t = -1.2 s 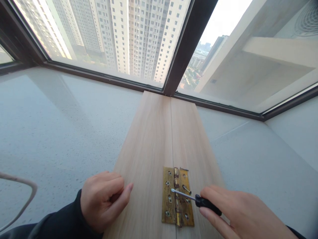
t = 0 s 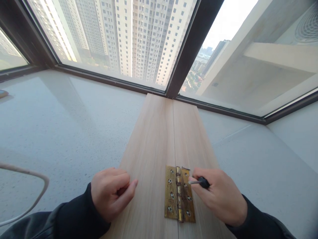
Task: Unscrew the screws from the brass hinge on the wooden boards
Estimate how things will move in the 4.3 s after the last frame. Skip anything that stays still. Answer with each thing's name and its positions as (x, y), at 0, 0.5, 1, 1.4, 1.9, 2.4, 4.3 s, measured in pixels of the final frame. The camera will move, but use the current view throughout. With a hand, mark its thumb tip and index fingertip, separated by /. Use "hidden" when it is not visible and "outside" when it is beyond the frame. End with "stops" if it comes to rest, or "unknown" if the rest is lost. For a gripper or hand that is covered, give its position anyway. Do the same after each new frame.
black-handled screwdriver: (200, 182) (192, 160) (195, 159) (203, 170) (214, 199) (215, 202) hidden
right hand: (191, 176)/(203, 189) (191, 164)/(196, 167) (188, 162)/(188, 165) (204, 166)/(202, 175) (208, 197)/(218, 206) (202, 194)/(224, 214) unknown

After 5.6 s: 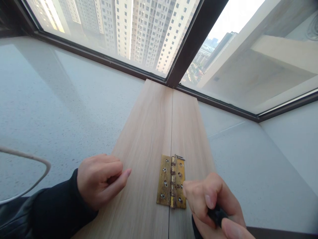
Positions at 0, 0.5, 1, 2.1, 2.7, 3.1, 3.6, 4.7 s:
black-handled screwdriver: (208, 207) (211, 203) (208, 199) (203, 196) (205, 198) (208, 197) (205, 193) (207, 190)
right hand: (226, 209)/(212, 207) (236, 192)/(218, 206) (229, 197)/(216, 202) (237, 214)/(218, 193) (245, 224)/(222, 202) (246, 199)/(213, 194) (241, 193)/(207, 186) (238, 183)/(210, 183)

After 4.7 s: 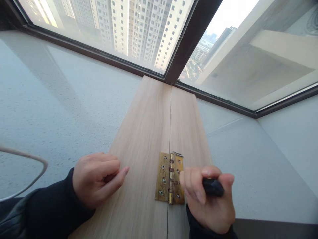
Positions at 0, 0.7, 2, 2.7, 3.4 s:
black-handled screwdriver: (205, 185) (207, 192) (230, 198) (194, 198) (192, 143)
small metal screw: hidden hidden (184, 184) (182, 184) (179, 152)
right hand: (236, 178)/(207, 179) (250, 200)/(210, 187) (239, 198)/(213, 195) (190, 191)/(188, 197) (184, 144)/(178, 140)

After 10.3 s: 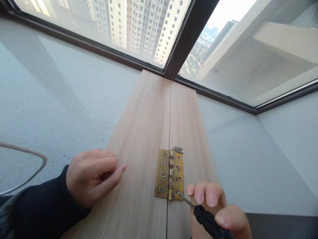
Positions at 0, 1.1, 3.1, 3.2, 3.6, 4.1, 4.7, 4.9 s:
black-handled screwdriver: hidden hidden hidden hidden (203, 206) (200, 207) (211, 226) (205, 224)

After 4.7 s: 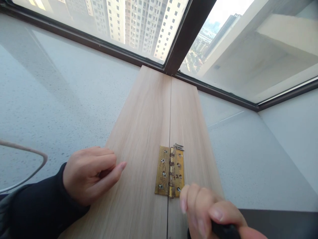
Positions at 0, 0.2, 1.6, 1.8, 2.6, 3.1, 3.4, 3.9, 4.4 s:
black-handled screwdriver: (214, 224) (207, 222) (226, 220) (215, 215) (194, 206) (193, 204) (194, 207) (194, 204) (194, 210)
right hand: outside/(211, 220) (249, 235)/(205, 223) (276, 221)/(232, 217) outside/(221, 236) (182, 191)/(187, 203) (182, 192)/(190, 206) (188, 192)/(189, 204) (184, 190)/(193, 205) (193, 196)/(192, 211)

